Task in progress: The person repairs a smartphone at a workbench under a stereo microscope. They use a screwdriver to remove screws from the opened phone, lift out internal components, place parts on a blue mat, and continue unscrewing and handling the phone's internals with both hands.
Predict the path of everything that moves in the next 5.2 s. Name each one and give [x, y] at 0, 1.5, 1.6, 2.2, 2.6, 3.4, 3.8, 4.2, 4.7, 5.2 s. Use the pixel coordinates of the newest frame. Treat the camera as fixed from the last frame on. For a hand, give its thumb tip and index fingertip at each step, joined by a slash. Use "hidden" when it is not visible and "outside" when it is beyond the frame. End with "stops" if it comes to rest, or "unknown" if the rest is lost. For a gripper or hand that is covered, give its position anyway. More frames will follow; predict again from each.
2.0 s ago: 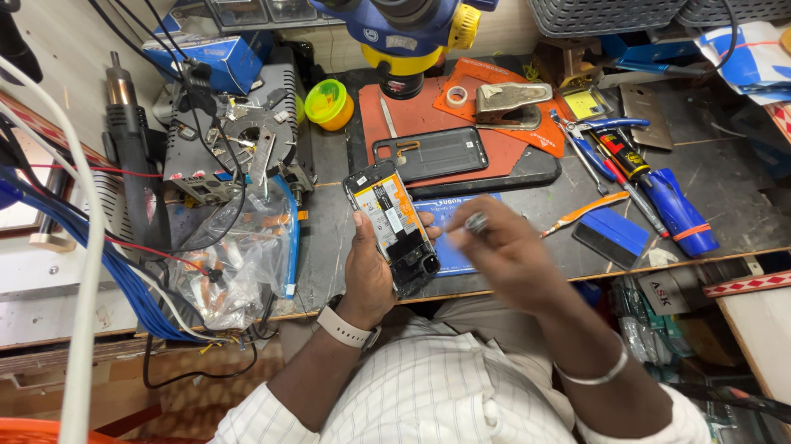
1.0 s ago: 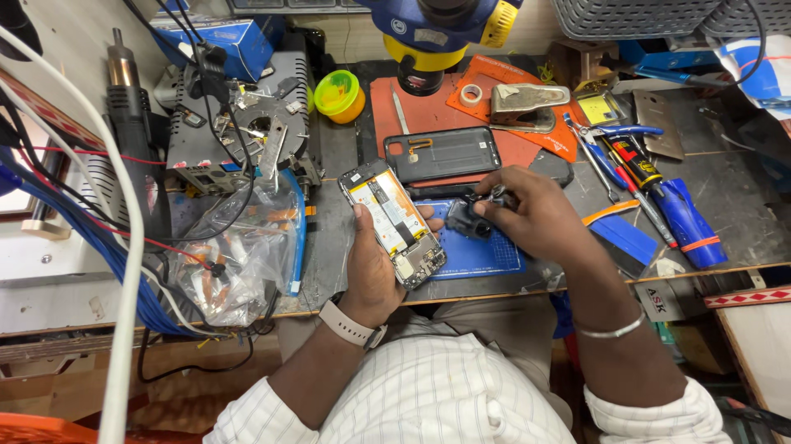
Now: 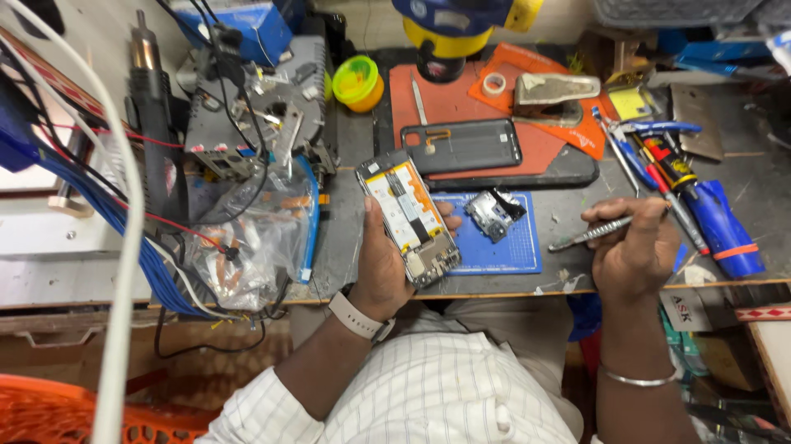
opened smartphone: [407, 217] [470, 333] [473, 312] [427, 250] [418, 251] [423, 250] [423, 251] [410, 244] [399, 250] [400, 251]
silver precision screwdriver: [601, 231] [535, 272] [554, 289] [538, 250] [530, 260] [475, 265] [466, 266] [531, 282] [470, 304] [460, 310]
small black speaker module: [382, 163] hidden [525, 324] [439, 299] [433, 300] [441, 298] [439, 300] [430, 289] [417, 296] [418, 298]
left hand: [361, 204]/[425, 191] [401, 355]/[442, 291] [381, 332]/[439, 286] [427, 247]/[423, 221] [416, 249]/[411, 222] [423, 249]/[414, 224] [426, 252]/[415, 224] [410, 241]/[397, 213] [397, 249]/[401, 218] [381, 249]/[404, 221]
right hand: [663, 208]/[610, 220] [510, 298]/[502, 284] [523, 297]/[516, 288] [558, 230]/[523, 242] [528, 250]/[513, 251] [457, 308]/[464, 283] [454, 309]/[460, 285] [506, 274]/[504, 261] [476, 317]/[483, 305] [461, 315]/[467, 307]

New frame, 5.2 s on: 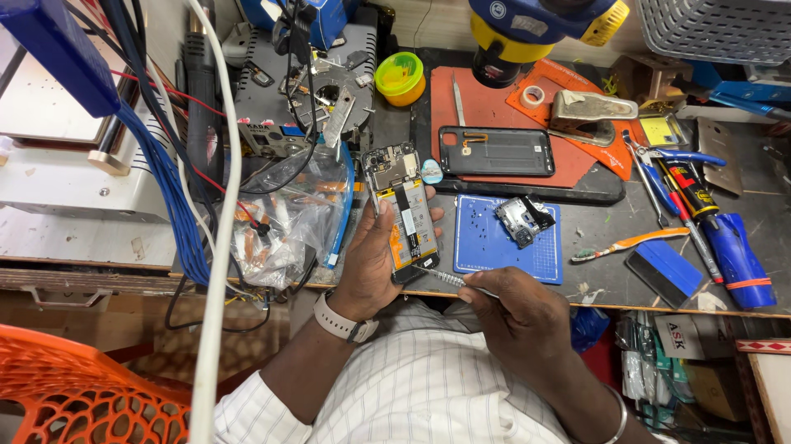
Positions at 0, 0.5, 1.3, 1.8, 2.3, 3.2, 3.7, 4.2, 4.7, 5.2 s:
opened smartphone: [402, 212] [403, 214] [402, 214] [449, 249] [469, 256] [434, 230] [439, 233] [426, 228] stops
silver precision screwdriver: [463, 284] [439, 270] [454, 270] [540, 260] [576, 273] [464, 288] [465, 290] [621, 245] [606, 269] [529, 283]
small black speaker module: [417, 268] [416, 269] [417, 269] [435, 304] [456, 310] [439, 290] [449, 292] [597, 221] [618, 229] [618, 229]
left hand: [381, 206]/[409, 181] [363, 204]/[416, 185] [362, 202]/[414, 182] [417, 204]/[479, 221] [437, 206]/[500, 226] [399, 211]/[455, 207] [407, 217]/[459, 212] [382, 203]/[447, 198] [387, 202]/[450, 198] [391, 202]/[450, 199]
right hand: [464, 290]/[472, 281] [456, 280]/[446, 264] [470, 279]/[465, 274] [537, 262]/[538, 253] [575, 284]/[582, 271] [452, 302]/[465, 282] [454, 307]/[458, 289] [588, 250]/[612, 252] [671, 228]/[594, 259] [515, 286]/[510, 274]

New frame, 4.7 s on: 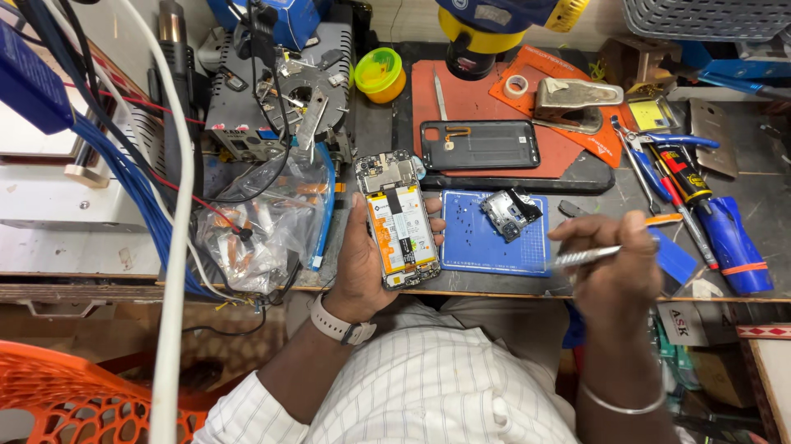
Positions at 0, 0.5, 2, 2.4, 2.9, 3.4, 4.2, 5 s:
opened smartphone: [398, 220] [399, 218] [413, 224] [411, 225] [409, 224] [434, 232] [431, 238] [438, 239]
silver precision screwdriver: [583, 257] [499, 274] [466, 272] [464, 269] [495, 260] [493, 209] [485, 223] [503, 211]
left hand: [352, 196]/[419, 190] [356, 196]/[420, 190] [380, 211]/[434, 204] [375, 209]/[437, 207] [369, 202]/[432, 200] [400, 218]/[457, 216] [417, 261]/[440, 201] [422, 259]/[450, 200]
right hand: [648, 211]/[572, 247] [486, 278]/[477, 266] [433, 293]/[450, 287] [430, 297]/[444, 279] [483, 261]/[475, 241] [459, 213]/[468, 198] [451, 221]/[457, 201] [460, 213]/[476, 208]

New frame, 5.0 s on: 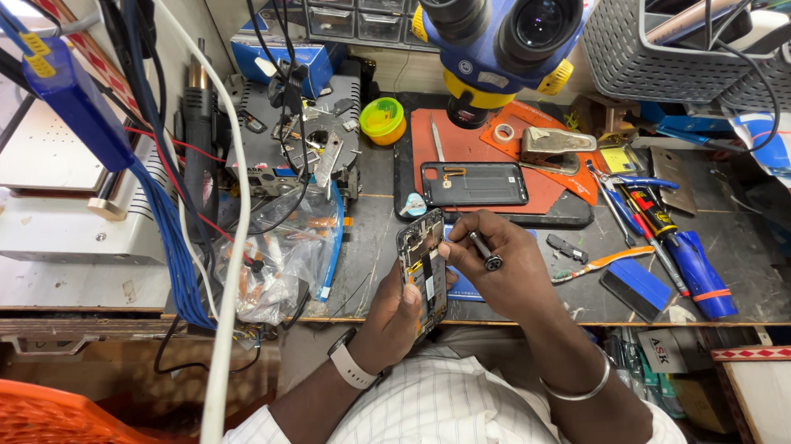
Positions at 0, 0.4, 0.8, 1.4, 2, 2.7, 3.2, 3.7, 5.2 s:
opened smartphone: [424, 274] [424, 274] [408, 261] [400, 256] [402, 263] [416, 225] [420, 226] [415, 219] [415, 219]
silver precision screwdriver: [481, 248] [482, 248] [512, 273] [635, 240] [608, 281] [593, 273] [585, 267] [583, 260] [376, 320]
left hand: [410, 292]/[433, 238] [412, 291]/[438, 245] [370, 252]/[433, 244] [370, 239]/[420, 229] [407, 272]/[384, 235] [422, 245]/[377, 200] [451, 277]/[409, 219] [317, 286]/[272, 248] [252, 288]/[247, 281]
right hand: [443, 250]/[457, 245] [451, 242]/[454, 238] [482, 267]/[485, 268] [616, 218]/[629, 209] [593, 267]/[589, 256] [574, 264]/[578, 256] [561, 260]/[573, 259] [568, 255]/[572, 253] [366, 310]/[355, 297]

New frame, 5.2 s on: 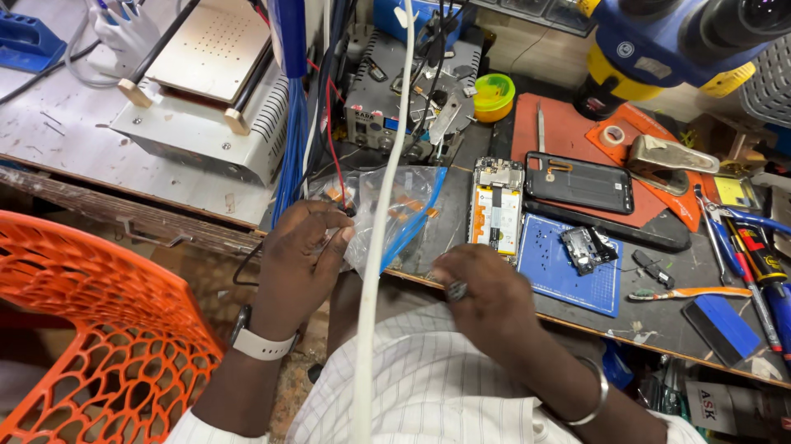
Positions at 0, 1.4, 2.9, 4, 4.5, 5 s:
silver precision screwdriver: [456, 292] [421, 293] [447, 261] [628, 241] [590, 251] [579, 257]
clear zip bag of parts with blue seal: [381, 216] [391, 217] [396, 210] [414, 204] [411, 202] [405, 208]
orange flex cable: [421, 210] [421, 210] [434, 210] [492, 248] [495, 241] [494, 239]
left hand: [350, 232]/[346, 224] [354, 225]/[355, 225] [362, 214]/[363, 211] [475, 238]/[479, 203] [482, 240]/[469, 230] [478, 254]/[469, 233]
right hand: [448, 280]/[442, 265] [415, 289]/[408, 260] [457, 248]/[438, 230] [587, 230]/[583, 224] [556, 243]/[551, 239] [545, 251]/[540, 246]

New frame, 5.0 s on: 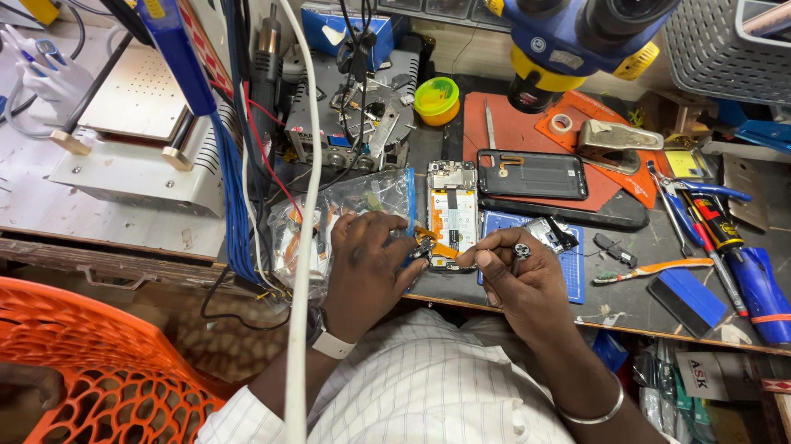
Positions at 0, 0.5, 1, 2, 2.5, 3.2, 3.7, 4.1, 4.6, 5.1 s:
silver precision screwdriver: [518, 258] [536, 254] [488, 284] [523, 266] [494, 249] [457, 228] [414, 231] [411, 221] [418, 204] [409, 224]
orange flex cable: [439, 248] [438, 248] [433, 249] [432, 248] [437, 250] [430, 234] [405, 247] [410, 246] [420, 251] hidden
left hand: [422, 266]/[410, 245] [407, 255]/[402, 248] [401, 249]/[395, 247] [414, 254]/[402, 247] [421, 278]/[397, 247] [390, 259]/[383, 256] stops
right hand: [485, 255]/[481, 251] [502, 250]/[498, 246] [461, 289]/[457, 286] [484, 268]/[484, 262] [432, 271]/[455, 244] [435, 241]/[459, 237] [410, 250]/[424, 236] [406, 243]/[424, 233] [396, 233]/[409, 221] [394, 236]/[408, 238]

